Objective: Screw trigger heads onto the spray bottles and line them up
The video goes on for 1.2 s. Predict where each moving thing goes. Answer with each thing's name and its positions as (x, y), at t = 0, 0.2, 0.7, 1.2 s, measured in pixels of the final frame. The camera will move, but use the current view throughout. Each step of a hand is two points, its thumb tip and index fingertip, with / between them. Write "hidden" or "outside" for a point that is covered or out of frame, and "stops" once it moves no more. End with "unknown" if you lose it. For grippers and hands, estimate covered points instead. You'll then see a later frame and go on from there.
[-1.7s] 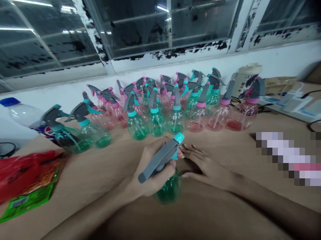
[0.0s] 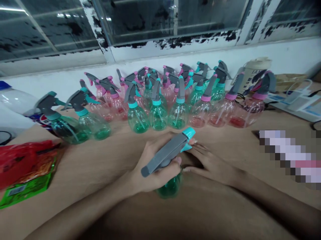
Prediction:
left hand: (178, 159)/(192, 145) (177, 160)/(193, 145) (182, 158)/(192, 146) (189, 161)/(191, 151)

